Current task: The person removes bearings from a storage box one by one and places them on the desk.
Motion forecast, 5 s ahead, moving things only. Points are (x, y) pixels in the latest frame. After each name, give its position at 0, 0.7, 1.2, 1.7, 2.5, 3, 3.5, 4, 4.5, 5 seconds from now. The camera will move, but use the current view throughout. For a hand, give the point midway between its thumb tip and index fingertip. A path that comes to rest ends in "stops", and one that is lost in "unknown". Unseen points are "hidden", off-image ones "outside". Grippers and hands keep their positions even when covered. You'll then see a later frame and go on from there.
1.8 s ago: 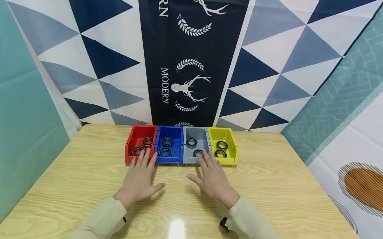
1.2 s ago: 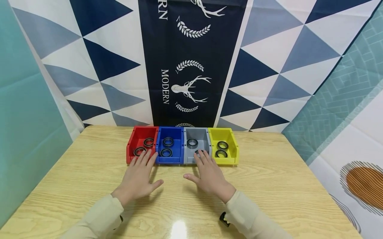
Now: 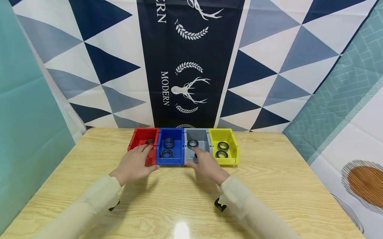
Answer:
left hand: (161, 157) (158, 156) (159, 155) (160, 151) (154, 152) (150, 153) (150, 155) (152, 156) (153, 158) (155, 153)
right hand: (195, 155) (191, 147) (187, 143) (187, 147) stops

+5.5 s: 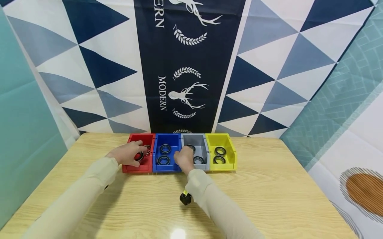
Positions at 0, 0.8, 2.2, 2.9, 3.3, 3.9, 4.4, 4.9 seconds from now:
black and silver ring bearing: (138, 156) (137, 154) (127, 176) (124, 187) (120, 187) stops
left hand: (149, 159) (149, 157) (138, 178) (134, 190) (131, 190) stops

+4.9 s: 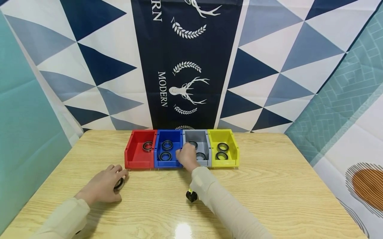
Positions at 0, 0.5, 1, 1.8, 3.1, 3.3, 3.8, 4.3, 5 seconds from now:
left hand: (130, 187) (134, 175) (145, 159) (155, 145) (158, 149) (158, 149) (157, 149) (158, 146) (160, 147)

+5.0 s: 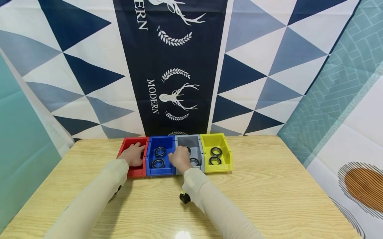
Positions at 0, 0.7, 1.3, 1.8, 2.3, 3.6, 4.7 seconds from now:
black and silver ring bearing: (142, 154) (142, 154) (141, 154) (138, 154) (135, 154) (134, 156) (130, 166)
left hand: (153, 154) (153, 154) (151, 154) (149, 153) (147, 152) (147, 155) (142, 164)

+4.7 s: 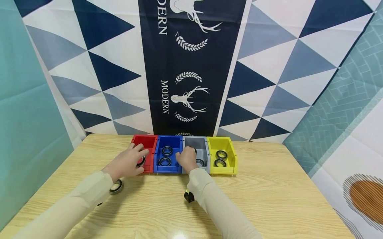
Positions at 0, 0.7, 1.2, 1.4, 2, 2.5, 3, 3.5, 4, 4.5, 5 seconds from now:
black and silver ring bearing: (140, 161) (138, 173) (137, 180) (137, 184) (136, 187) (135, 187) (135, 187) (135, 187) (135, 185) (133, 187) (133, 187)
left hand: (152, 160) (150, 173) (148, 182) (148, 186) (147, 190) (147, 190) (146, 191) (145, 190) (148, 184) (156, 166) (164, 163)
right hand: (186, 155) (185, 155) (186, 154) (185, 155) (185, 156) (185, 156) (185, 156) (186, 156) (193, 146) (209, 143) (211, 151)

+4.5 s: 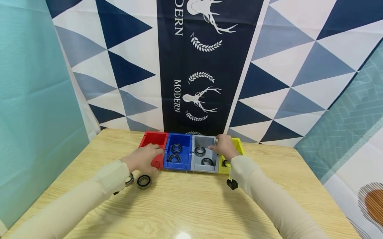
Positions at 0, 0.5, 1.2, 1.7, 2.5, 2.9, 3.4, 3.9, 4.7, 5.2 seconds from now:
left hand: (167, 163) (175, 160) (176, 158) (183, 156) (183, 160) (184, 160) (185, 162) (187, 160) (185, 157) (187, 155)
right hand: (219, 143) (220, 151) stops

